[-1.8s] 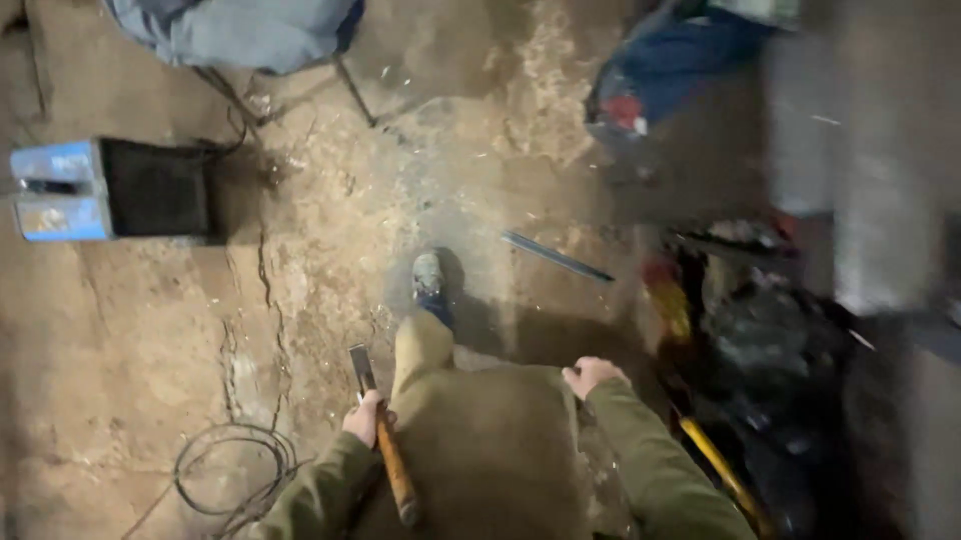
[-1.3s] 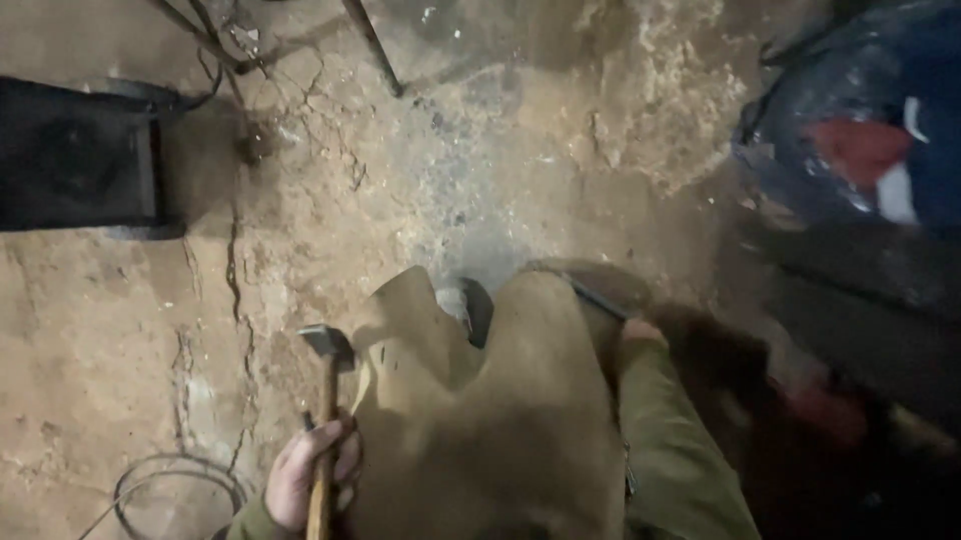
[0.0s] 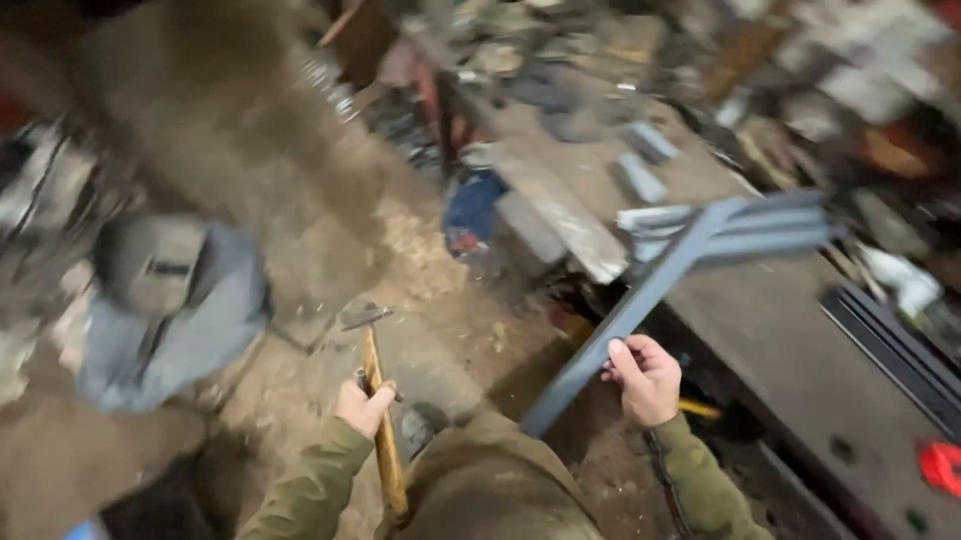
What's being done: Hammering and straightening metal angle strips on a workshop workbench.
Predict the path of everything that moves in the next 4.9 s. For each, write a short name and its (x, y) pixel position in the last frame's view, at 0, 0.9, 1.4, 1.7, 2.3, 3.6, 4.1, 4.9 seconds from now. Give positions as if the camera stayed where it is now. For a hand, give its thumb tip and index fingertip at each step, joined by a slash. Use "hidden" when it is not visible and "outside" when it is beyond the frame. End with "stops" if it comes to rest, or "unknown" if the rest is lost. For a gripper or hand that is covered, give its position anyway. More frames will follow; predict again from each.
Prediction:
wooden-handled hammer: (380, 413) (719, 500) (814, 396) (813, 362) (830, 355) (903, 522) (858, 482) (843, 501)
dark steel center punch: hidden hidden hidden hidden hidden (805, 380) (809, 372) (815, 359)
gray metal angle strip: (631, 315) outside (847, 461) (834, 428) (822, 405) (824, 418) stops
left hand: (391, 383)/(393, 394) outside/(738, 513) (780, 386)/(808, 370) (783, 362)/(803, 343) (813, 373)/(803, 348) (814, 396)/(805, 390) (794, 381)/(775, 395) (828, 367)/(818, 365)
right hand: (617, 349)/(612, 349) outside (833, 465)/(817, 453) (828, 442)/(797, 440) (809, 426)/(783, 425) (928, 484)/(955, 499) (846, 445)/(857, 473) (833, 468)/(842, 490)

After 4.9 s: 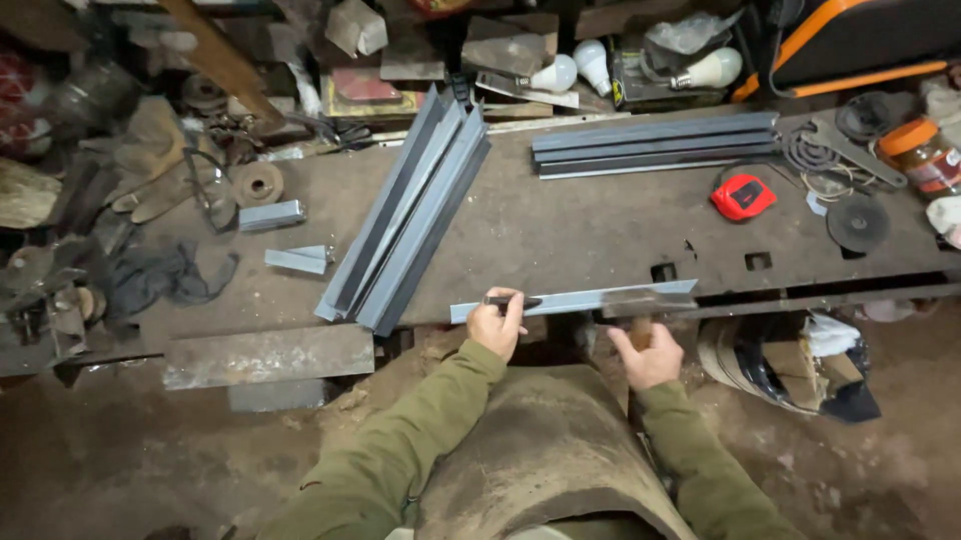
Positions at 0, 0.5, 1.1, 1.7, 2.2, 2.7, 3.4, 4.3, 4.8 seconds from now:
wooden-handled hammer: (641, 339) (691, 393) (720, 377) (609, 359) (626, 349) (614, 298) (623, 294) (623, 296) (585, 339)
dark steel center punch: (510, 301) (514, 303) (521, 302) (544, 305) (547, 310) (467, 294) (461, 305) (462, 305) (488, 309)
gray metal angle strip: (574, 301) (574, 301) (574, 301) (574, 301) (574, 301) (574, 303) (570, 302) (569, 303) (552, 307)
left hand: (520, 299)/(518, 298) (522, 300)/(519, 299) (532, 300)/(526, 294) (543, 316)/(541, 298) (551, 307)/(541, 305) (475, 290)/(488, 290) (473, 305)/(473, 300) (475, 305)/(475, 300) (493, 310)/(486, 307)
right hand: (612, 331)/(635, 328) (716, 344)/(718, 357) (702, 368)/(704, 374) (617, 391)/(617, 343) (615, 377)/(624, 338) (585, 316)/(616, 304) (592, 313)/(621, 301) (593, 315)/(624, 299) (586, 364)/(584, 316)

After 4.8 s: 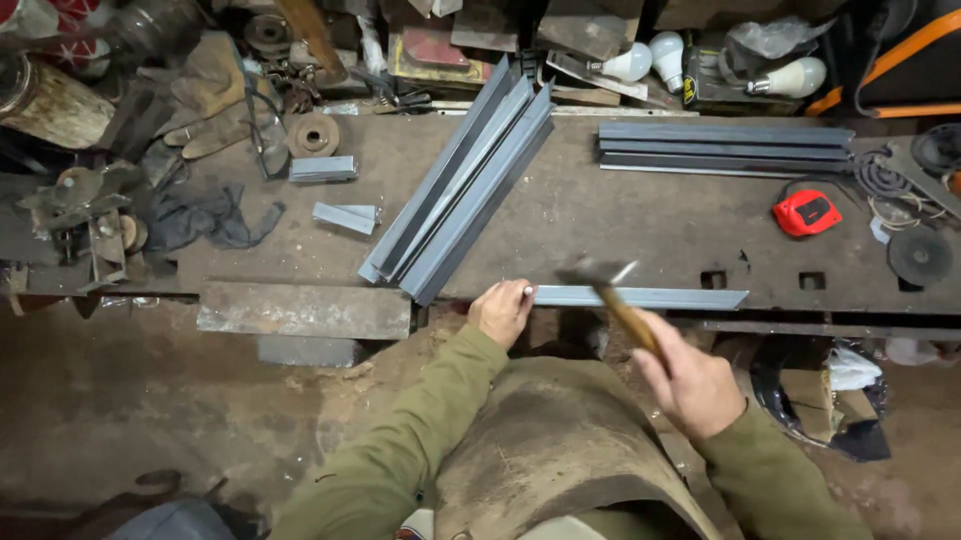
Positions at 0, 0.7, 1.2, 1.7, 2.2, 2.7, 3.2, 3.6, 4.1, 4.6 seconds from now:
wooden-handled hammer: (640, 332) (649, 306) (652, 292) (659, 305) (688, 321) (740, 365) (772, 367) (779, 362) (723, 313) (715, 299)
dark steel center punch: (529, 291) (534, 285) (468, 284) (569, 318) (607, 258) (645, 198) (683, 139) (602, 243) (539, 321) (521, 314)
gray metal angle strip: (619, 297) (619, 297) (619, 297) (660, 299) (480, 173) (489, 192) stops
gray metal angle strip: (725, 133) (725, 133) (725, 133) (725, 133) (725, 133) (725, 133) (753, 132) (643, 220) (595, 303) (596, 295)
left hand: (533, 293)/(527, 289) (539, 292)/(533, 286) (487, 276)/(490, 277) (564, 319)/(566, 298) (452, 237)/(443, 213) (675, 179)/(673, 146) (690, 146)/(677, 117) (602, 234)/(599, 224) (533, 317)/(537, 309) (544, 291)/(541, 291)
right hand: (636, 357)/(642, 308) (636, 328)/(655, 286) (623, 308)/(647, 294) (633, 318)/(658, 298) (665, 337)/(687, 316) (721, 374)/(747, 357) (757, 377)/(778, 356) (753, 367)/(775, 356) (688, 327)/(718, 308) (682, 310)/(707, 301)

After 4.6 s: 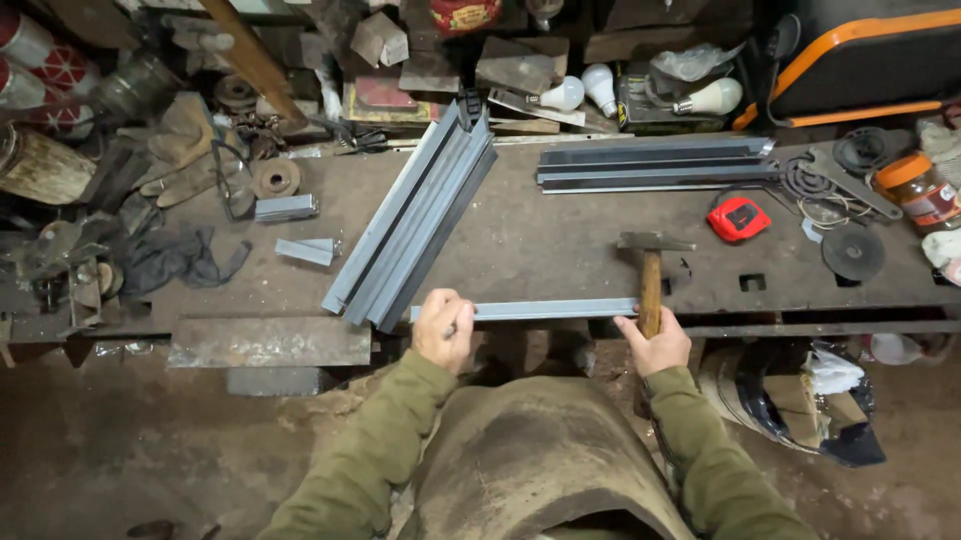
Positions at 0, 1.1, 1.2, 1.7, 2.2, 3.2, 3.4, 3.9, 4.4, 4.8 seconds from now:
wooden-handled hammer: (650, 306) (708, 390) (708, 392) (697, 389) (697, 378) (625, 368) (653, 358) (625, 312) stops
dark steel center punch: (451, 330) (533, 298) (535, 297) (536, 298) (541, 303) (567, 312) (561, 314) (467, 293) (480, 306) (483, 305)
left hand: (470, 306)/(469, 306) (542, 297)/(541, 295) (542, 297)/(542, 294) (543, 298)/(543, 295) (552, 303)/(548, 298) (567, 321)/(567, 306) (570, 311)/(562, 306) (476, 289)/(482, 288) (490, 301)/(489, 303) (493, 303)/(492, 302)
right hand: (619, 318)/(645, 309) (685, 375)/(697, 381) (686, 376)/(700, 381) (675, 376)/(686, 379) (680, 376)/(680, 371) (627, 405)/(636, 354) (619, 377)/(657, 340) (592, 329)/(625, 316) (597, 328)/(630, 315) (599, 327)/(633, 314)

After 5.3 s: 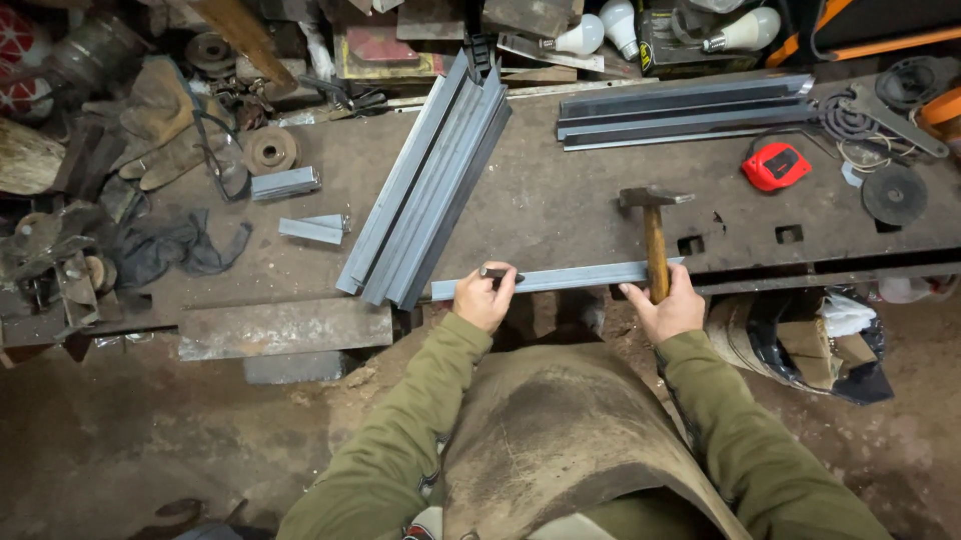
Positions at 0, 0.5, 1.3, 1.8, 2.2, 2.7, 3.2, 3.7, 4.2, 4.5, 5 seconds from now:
wooden-handled hammer: (656, 266) (659, 267) (609, 327) (620, 268) (653, 262) (654, 261) (654, 261) (653, 260) (590, 312) (574, 311) (610, 288)
dark steel center punch: (502, 274) (512, 280) (528, 280) (497, 262) (462, 264) (460, 281) (461, 280) (463, 282) (490, 284) stops
left hand: (512, 270)/(510, 270) (525, 274)/(516, 270) (538, 289)/(532, 273) (509, 255)/(514, 262) (461, 261)/(470, 262) (466, 276)/(465, 278) (467, 276)/(465, 275) (471, 277)/(468, 276) (495, 277)/(485, 275) (496, 282)/(485, 277) (495, 274)/(486, 276)
right hand: (624, 288)/(659, 270) (640, 289)/(665, 263) (617, 358)/(623, 334) (594, 291)/(620, 269) (620, 286)/(652, 270) (622, 285)/(652, 270) (622, 285)/(649, 270) (621, 285)/(647, 270) (595, 340)/(600, 312) (585, 341)/(585, 305) (587, 320)/(608, 282)

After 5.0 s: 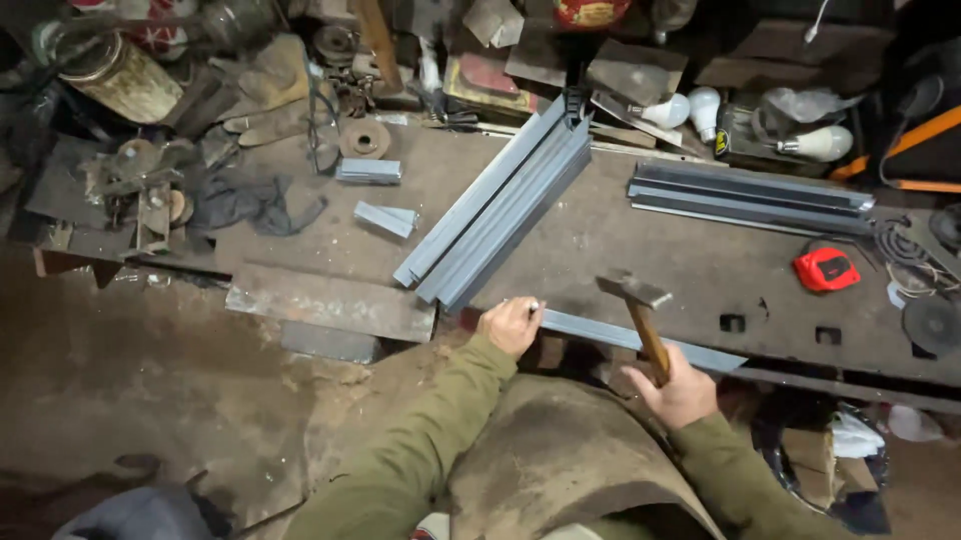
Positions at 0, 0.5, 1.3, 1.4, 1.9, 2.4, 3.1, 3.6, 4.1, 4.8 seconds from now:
wooden-handled hammer: (655, 347) (649, 331) (728, 363) (729, 378) (743, 418) (765, 436) (771, 394) (751, 344) (747, 346) (733, 343)
dark steel center punch: (533, 307) (544, 336) (537, 333) (517, 311) (599, 264) (716, 214) (586, 285) (583, 297) (597, 305) (618, 316)
gray metal angle strip: (622, 337) (635, 330) (602, 291) (582, 248) (543, 199) (534, 211) stops
gray metal angle strip: (749, 218) (749, 218) (749, 218) (749, 218) (749, 218) (755, 221) (682, 307) (649, 324) (637, 329) (623, 324)
left hand: (544, 305)/(535, 305) (546, 317)/(549, 302) (547, 312)/(545, 308) (530, 282)/(521, 283) (603, 230)/(598, 203) (712, 209)/(716, 206) (601, 300)/(595, 294) (591, 310)/(585, 304) (567, 326)/(570, 322) (631, 319)/(632, 317)
right hand: (626, 370)/(654, 340) (634, 346)/(654, 336) (699, 377)/(712, 371) (703, 392)/(716, 386) (724, 430)/(740, 419) (746, 449)/(760, 440) (735, 405)/(757, 397) (713, 353)/(741, 341) (705, 356)/(729, 352) (694, 352)/(720, 349)

